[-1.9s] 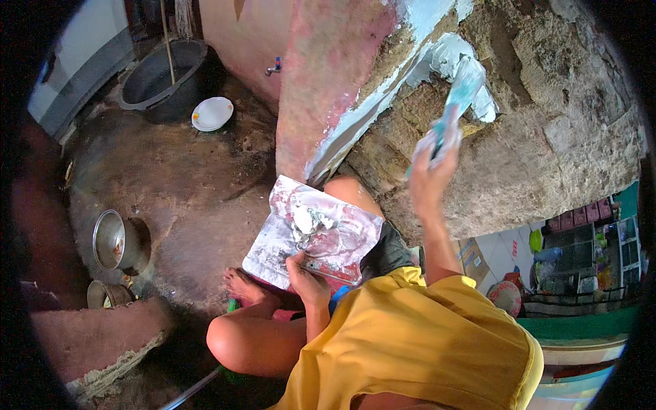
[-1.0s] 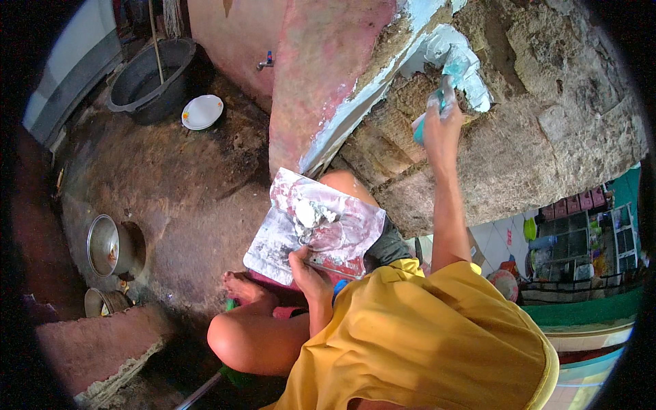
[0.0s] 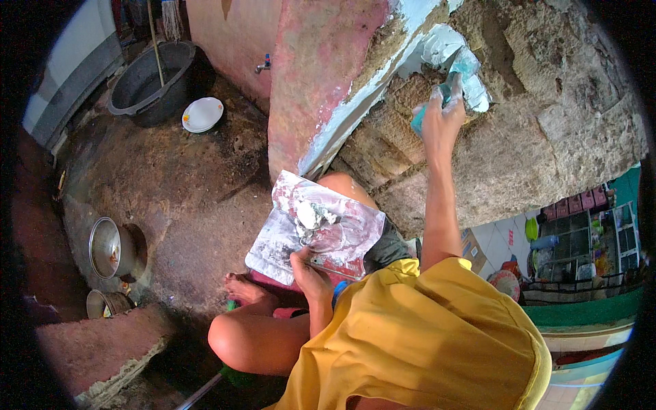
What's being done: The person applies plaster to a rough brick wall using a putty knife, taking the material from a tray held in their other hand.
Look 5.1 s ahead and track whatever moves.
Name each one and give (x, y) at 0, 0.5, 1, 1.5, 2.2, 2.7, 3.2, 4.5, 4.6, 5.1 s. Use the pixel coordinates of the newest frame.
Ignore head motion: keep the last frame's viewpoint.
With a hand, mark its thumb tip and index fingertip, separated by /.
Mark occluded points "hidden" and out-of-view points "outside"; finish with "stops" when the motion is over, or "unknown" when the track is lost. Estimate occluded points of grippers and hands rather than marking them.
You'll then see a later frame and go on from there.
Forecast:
teal-handled putty knife: (444, 94) (441, 90) (422, 108) (448, 101) (436, 112) (429, 118) (439, 81) (427, 72) (419, 78) (458, 108)
right hand: (435, 92)/(455, 76) (430, 87)/(445, 75) (407, 114)/(429, 96) (432, 104)/(460, 92) (415, 124)/(447, 105) (415, 125)/(442, 105) (431, 78)/(449, 66) (419, 69)/(435, 56) (410, 77)/(427, 63) (449, 115)/(462, 86)

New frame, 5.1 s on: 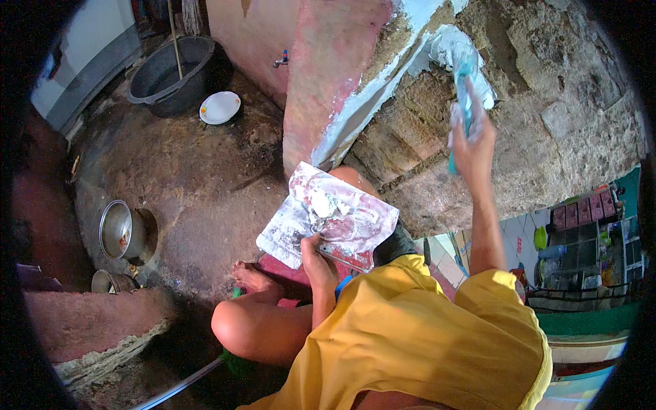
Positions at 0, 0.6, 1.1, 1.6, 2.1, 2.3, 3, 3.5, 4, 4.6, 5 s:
teal-handled putty knife: (463, 105) (488, 74) (483, 68) (465, 89) (471, 74) (466, 74) (461, 84) (463, 78) (459, 76) (478, 64) (475, 66)
left hand: (312, 236)/(320, 233) (310, 236)/(322, 234) (310, 238)/(318, 237) (312, 239)/(321, 238) (315, 239)/(325, 237) (317, 238)/(326, 237) (318, 237)/(329, 237) (319, 236)/(329, 235) (321, 237)/(332, 237) stops
right hand: (455, 111)/(467, 85) (484, 79)/(489, 65) (483, 78)/(480, 60) (473, 106)/(470, 83) (473, 88)/(478, 76) (472, 91)/(477, 82) (478, 101)/(468, 92) (481, 96)/(477, 93) (474, 96)/(465, 81) (484, 80)/(488, 73) (482, 82)/(488, 72)

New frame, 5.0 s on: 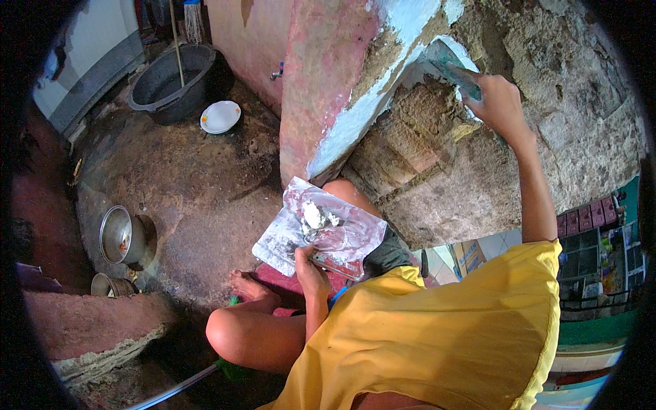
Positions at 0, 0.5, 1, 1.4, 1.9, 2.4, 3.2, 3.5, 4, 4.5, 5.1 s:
teal-handled putty knife: (463, 80) (451, 90) (467, 92) (474, 90) (481, 94) (413, 164) (369, 190) (371, 182) (375, 185) (367, 207) (376, 208)
pink and white plaster tray: (321, 230) (321, 229) (321, 229) (318, 230) (316, 228) (320, 228) (306, 224) (296, 229) (282, 228) (300, 232) (284, 216)
left hand: (305, 246)/(312, 247) (304, 246)/(313, 247) (298, 246)/(317, 243) (303, 249)/(315, 245) (302, 247)/(313, 246) (284, 234)/(295, 225) (264, 224)/(271, 207) (256, 233)/(264, 218) (243, 238)/(250, 223) (260, 226)/(266, 211) (258, 232)/(265, 217)
right hand: (470, 97)/(477, 86) (464, 105)/(465, 93) (483, 110)/(473, 92) (483, 108)/(483, 92) (488, 113)/(491, 93) (428, 174)/(417, 153) (378, 193)/(373, 184) (379, 190)/(371, 178) (385, 192)/(378, 185) (373, 204)/(369, 209) (386, 208)/(368, 194)

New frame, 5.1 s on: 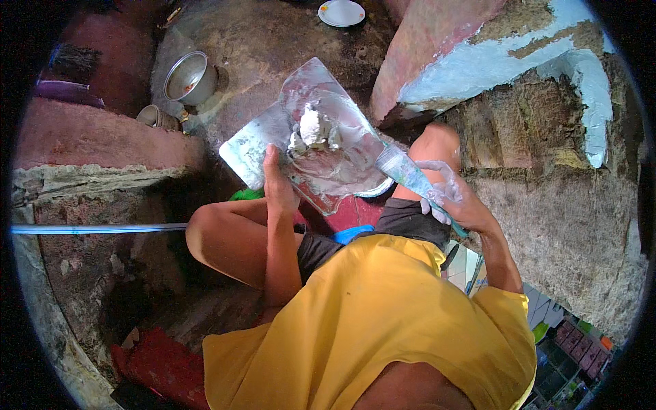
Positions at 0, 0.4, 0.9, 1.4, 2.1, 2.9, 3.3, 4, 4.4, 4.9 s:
teal-handled putty knife: (420, 187) (405, 170) (573, 145) (593, 145) (595, 134) (597, 134) (597, 143) (587, 126) (594, 146) (594, 123)
pink and white plaster tray: (310, 141) (327, 163) (321, 155) stops
left hand: (268, 147)/(290, 135) (287, 154)/(309, 149) (273, 150)/(289, 145) (281, 151)/(296, 147) stops
right hand: (431, 195)/(422, 166) (425, 184)/(417, 152) (572, 193)/(578, 150) (601, 161)/(595, 138) (604, 143)/(599, 122) (605, 160)/(608, 133) (604, 168)/(612, 138) (595, 151)/(602, 124) (598, 171)/(607, 153) (590, 141)/(602, 123)

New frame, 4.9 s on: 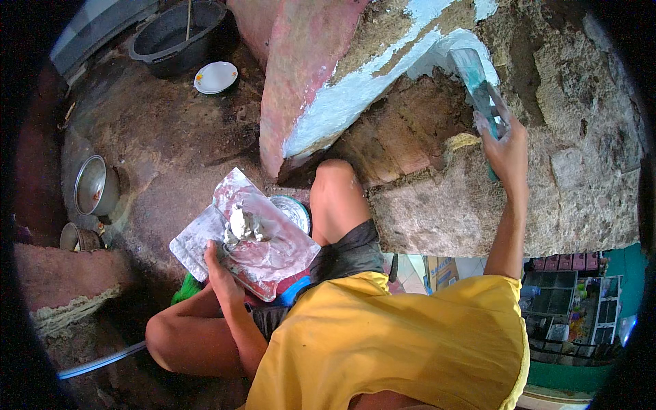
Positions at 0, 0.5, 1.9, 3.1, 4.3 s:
teal-handled putty knife: (484, 102) (481, 96) (483, 110) (481, 94) (484, 86)
right hand: (484, 120)/(492, 99) (488, 119)/(492, 93) (487, 128)/(495, 104) (491, 116)/(489, 88) (496, 106)/(499, 82)

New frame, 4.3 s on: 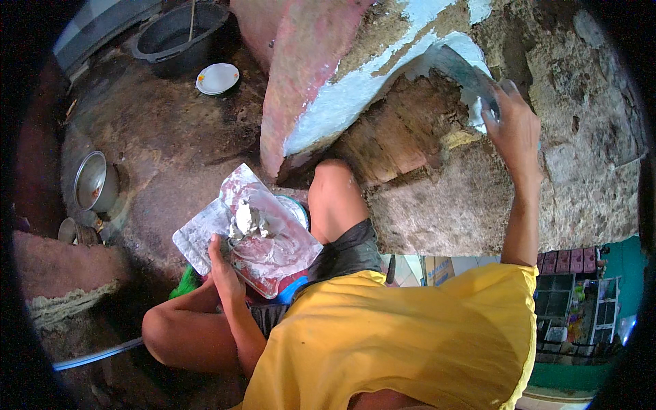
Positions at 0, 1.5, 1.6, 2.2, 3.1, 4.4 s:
teal-handled putty knife: (480, 87) (499, 75) (503, 74) (475, 81) (523, 76) (489, 78)
right hand: (492, 106)/(494, 83) (506, 92)/(501, 70) (509, 92)/(505, 70) (492, 96)/(485, 81) (528, 94)/(531, 76) (492, 99)/(493, 84)

